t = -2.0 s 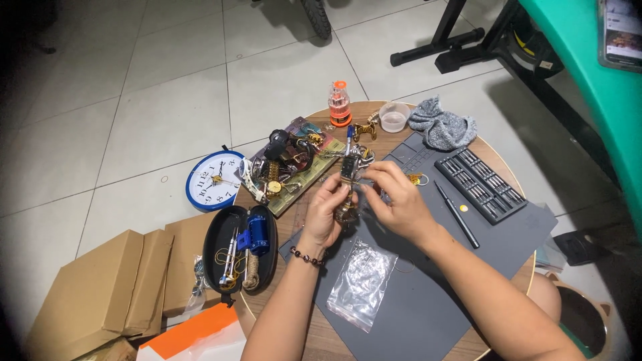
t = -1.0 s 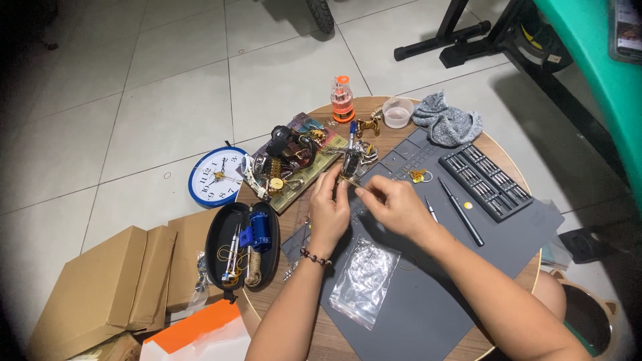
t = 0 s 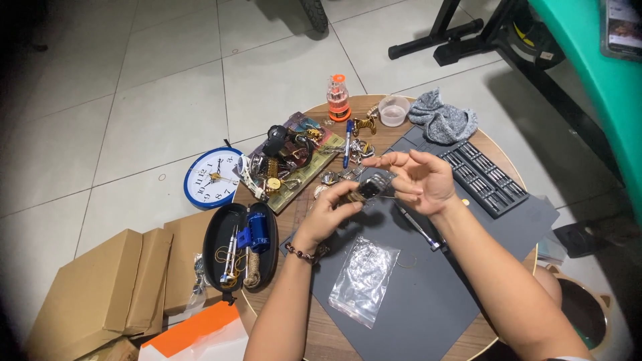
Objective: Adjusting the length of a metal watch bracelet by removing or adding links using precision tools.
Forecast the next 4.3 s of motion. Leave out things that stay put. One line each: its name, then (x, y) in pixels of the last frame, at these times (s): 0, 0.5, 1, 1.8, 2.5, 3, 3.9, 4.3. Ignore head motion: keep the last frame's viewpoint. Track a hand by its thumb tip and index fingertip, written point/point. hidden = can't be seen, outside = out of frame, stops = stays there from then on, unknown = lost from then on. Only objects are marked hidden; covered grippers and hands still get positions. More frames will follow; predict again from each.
silver metal bracelet watch: (367, 189) (342, 166) (354, 171) (350, 185) (315, 200) (322, 222) (371, 179) (360, 193)
thin yellow rubber band: (381, 197) (363, 178) (355, 181) (346, 196) hidden hidden hidden hidden
thin yellow rubber band: hidden hidden hidden hidden hidden hidden (396, 171) (371, 190)
left hand: (361, 209)/(364, 194) (344, 181)/(344, 167) (351, 183)/(357, 174) (347, 205)/(353, 197) (317, 228)/(316, 215) (302, 210)/(305, 205) (368, 201)/(362, 180) (370, 204)/(359, 188)
right hand: (414, 148)/(385, 159) (387, 172)/(386, 186) (363, 187)/(359, 183) (391, 155)/(389, 160) (222, 258)/(227, 257) (228, 214)/(227, 213) (401, 188)/(394, 161) (380, 196)/(384, 189)

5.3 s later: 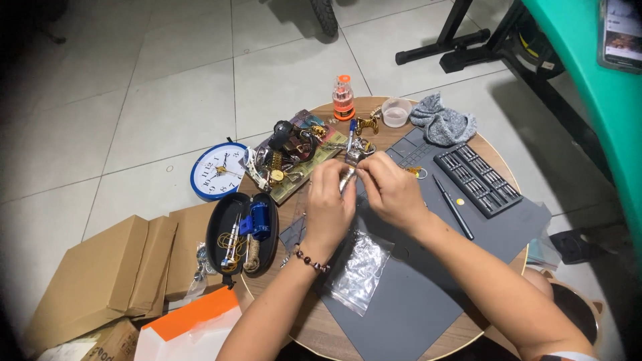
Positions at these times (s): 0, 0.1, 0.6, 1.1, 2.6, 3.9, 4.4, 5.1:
silver metal bracelet watch: (348, 175) (348, 177) (349, 171) (358, 175) (349, 184) (355, 188) (331, 189) (327, 193)
thin yellow rubber band: hidden hidden (370, 177) (381, 192) hidden hidden (336, 177) hidden
left hand: (353, 178)/(347, 166) (356, 177)/(348, 162) (355, 173)/(352, 162) (351, 187)/(359, 180) (349, 193)/(351, 174) (357, 192)/(359, 191) (327, 171)/(337, 177) (319, 180)/(331, 174)
right hand: (359, 169)/(357, 170) (360, 166)/(360, 168) (398, 164)/(395, 168) (407, 156)/(401, 157) (378, 182)/(374, 182) (360, 177)/(358, 176) (348, 187)/(341, 186) (339, 178)/(339, 175)

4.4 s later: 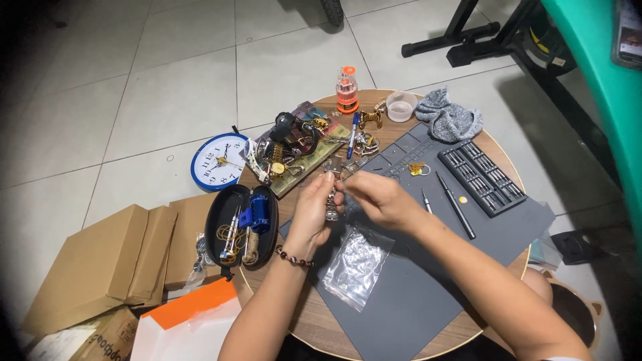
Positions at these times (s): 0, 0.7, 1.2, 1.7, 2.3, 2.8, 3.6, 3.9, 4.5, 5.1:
silver metal bracelet watch: (332, 193) (327, 197) (332, 198) (331, 191) (356, 170) (357, 173) (360, 169) (331, 170) (342, 177) (365, 171)
thin yellow rubber band: hidden hidden hidden hidden hidden (357, 166) (358, 173) (350, 168) (346, 176) (371, 182)
left hand: (328, 175)/(338, 180) (320, 184)/(332, 178) (322, 186)/(331, 187) (327, 184)/(333, 167) (357, 178)/(352, 161) (357, 180)/(355, 164) (344, 179)/(352, 172) (336, 175)/(341, 170) (333, 173)/(341, 175) (348, 180)/(357, 174)
right hand: (349, 191)/(342, 190) (340, 181)/(341, 179) (218, 242)/(217, 243) (314, 162)/(307, 158) (365, 170)/(363, 166) (360, 170)/(364, 172) (381, 160)/(379, 157) (376, 165)/(373, 164) (355, 188)/(351, 178) (390, 148)/(387, 148)

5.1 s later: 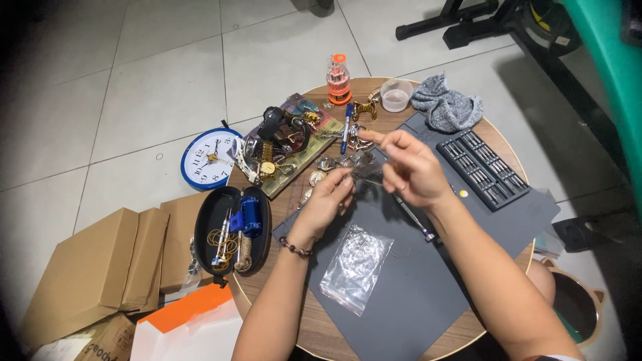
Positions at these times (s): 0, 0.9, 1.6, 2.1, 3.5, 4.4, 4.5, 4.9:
silver metal bracelet watch: (365, 168) (342, 172) (341, 170) (366, 179) (353, 171) (378, 179) (378, 179) (369, 194)
thin yellow rubber band: (371, 182) (346, 163) (364, 174) (379, 183) hidden hidden hidden hidden
left hand: (348, 179)/(357, 172) (335, 168)/(343, 162) (331, 169)/(336, 160) (349, 177)/(358, 168) (354, 183)/(349, 162) (369, 192)/(368, 175) (368, 191)/(368, 176) (356, 184)/(370, 186)
right hand: (391, 145)/(388, 145) (354, 173)/(351, 168) (344, 199)/(345, 201) (392, 143)/(390, 142) (360, 157)/(355, 145) (386, 190)/(382, 161) (387, 190)/(383, 162) (393, 174)/(389, 171)

